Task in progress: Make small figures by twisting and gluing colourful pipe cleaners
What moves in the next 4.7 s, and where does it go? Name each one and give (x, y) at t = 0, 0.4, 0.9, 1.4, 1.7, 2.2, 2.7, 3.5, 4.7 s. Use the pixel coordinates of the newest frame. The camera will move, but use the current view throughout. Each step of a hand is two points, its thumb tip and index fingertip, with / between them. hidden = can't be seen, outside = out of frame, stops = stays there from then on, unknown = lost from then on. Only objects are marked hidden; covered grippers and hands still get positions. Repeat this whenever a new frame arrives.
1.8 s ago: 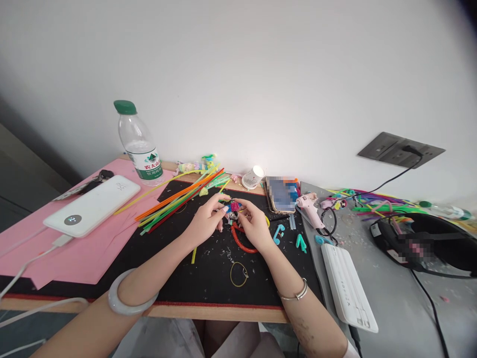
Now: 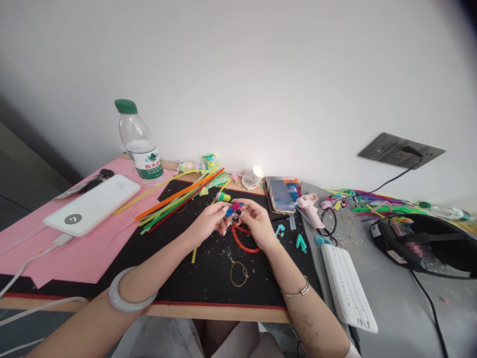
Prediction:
blue and magenta pipe cleaner figure: (233, 210) (233, 209) (233, 209) (233, 210) (234, 210) (233, 209) (232, 203) (218, 192) (202, 180)
scissors with red and yellow handles: (241, 230) (241, 230) (241, 230) (241, 230) (241, 230) (241, 230) (241, 230) (240, 220) (253, 208)
left hand: (232, 208)/(235, 209) (230, 207)/(235, 209) (230, 207)/(235, 209) (230, 208)/(235, 209) (232, 208)/(236, 209) (232, 208)/(236, 209) (229, 203)/(228, 200) (221, 196)/(220, 191) (204, 184)/(200, 180)
right hand: (237, 211)/(234, 202) (238, 211)/(234, 201) (237, 211)/(234, 201) (238, 212)/(235, 202) (238, 212)/(236, 203) (238, 212)/(235, 204) (250, 202)/(246, 197) (248, 218)/(248, 205) (250, 217)/(258, 217)

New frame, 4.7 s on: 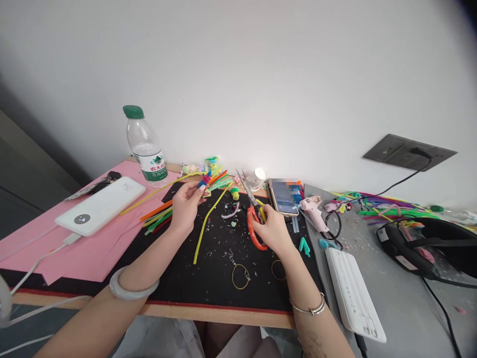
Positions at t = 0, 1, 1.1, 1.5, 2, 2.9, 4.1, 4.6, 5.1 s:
blue and magenta pipe cleaner figure: (204, 182) (223, 196) (222, 195) (223, 196) (222, 195) (223, 197) (221, 194) (213, 188) (217, 191)
scissors with red and yellow handles: (254, 210) (246, 217) (246, 217) (245, 216) (245, 214) (245, 216) (254, 206) (259, 211) (254, 213)
left hand: (207, 186)/(202, 183) (222, 199)/(220, 196) (222, 198)/(219, 195) (223, 200)/(220, 197) (221, 199)/(219, 195) (222, 202)/(220, 198) (222, 199)/(219, 198) (215, 194)/(211, 192) (219, 197)/(217, 191)
right hand: (252, 219)/(260, 220) (243, 222)/(255, 226) (243, 222)/(254, 225) (241, 223)/(253, 225) (240, 224)/(251, 225) (243, 222)/(254, 229) (250, 214)/(260, 220) (260, 215)/(268, 226) (262, 211)/(264, 214)

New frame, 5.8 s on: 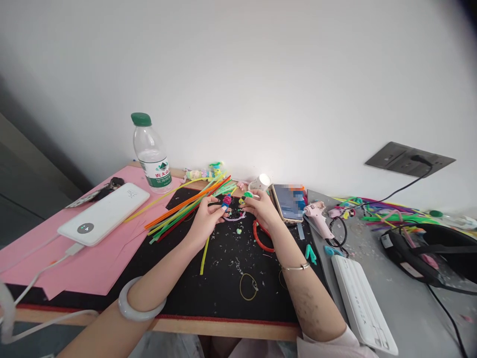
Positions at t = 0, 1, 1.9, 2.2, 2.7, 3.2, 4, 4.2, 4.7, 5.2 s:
blue and magenta pipe cleaner figure: (227, 202) (231, 195) (238, 215) (239, 214) (235, 209) (235, 210) (238, 217) (239, 217) (243, 219) (235, 207)
green and yellow pipe cleaner figure: (246, 198) (235, 217) (260, 206) (255, 202) (254, 201) (254, 203) (250, 208) (252, 208) (253, 208) (260, 204)
left hand: (228, 206)/(220, 201) (234, 210)/(236, 202) (238, 221)/(226, 221) (239, 221)/(222, 218) (235, 218)/(219, 214) (236, 218)/(222, 213) (237, 223)/(224, 217) (239, 223)/(226, 217) (243, 225)/(228, 218) (236, 213)/(222, 209)
right hand: (243, 198)/(248, 194) (238, 213)/(235, 213) (258, 203)/(258, 201) (260, 201)/(256, 193) (259, 203)/(261, 202) (260, 202)/(259, 199) (254, 205)/(251, 200) (256, 206)/(253, 199) (257, 207)/(255, 198) (265, 199)/(263, 198)

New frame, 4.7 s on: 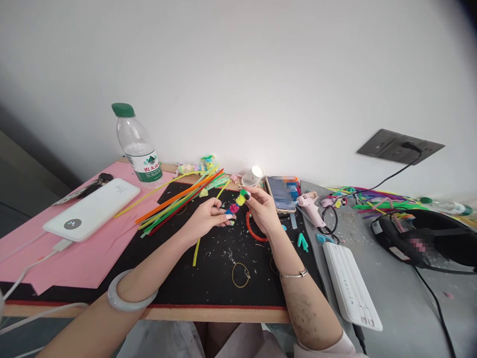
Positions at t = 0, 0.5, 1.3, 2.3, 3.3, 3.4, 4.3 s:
blue and magenta pipe cleaner figure: (233, 210) (225, 198) (219, 206) (216, 214) stops
green and yellow pipe cleaner figure: (242, 198) (250, 194) (242, 215) (242, 215) (245, 215) (244, 209) (223, 198)
pink hot glue gun: hidden hidden (316, 202) (309, 201) (323, 188) (318, 189) (269, 201)
left hand: (234, 215)/(219, 210) (226, 204)/(213, 201) (220, 207)/(211, 208) (215, 196)/(215, 186) (239, 213)/(246, 215) (240, 211)/(245, 209) (225, 201)/(222, 192)
right hand: (246, 197)/(245, 188) (255, 190)/(254, 188) (301, 198)/(305, 185) (305, 208)/(316, 203) (312, 193)/(315, 183) unknown

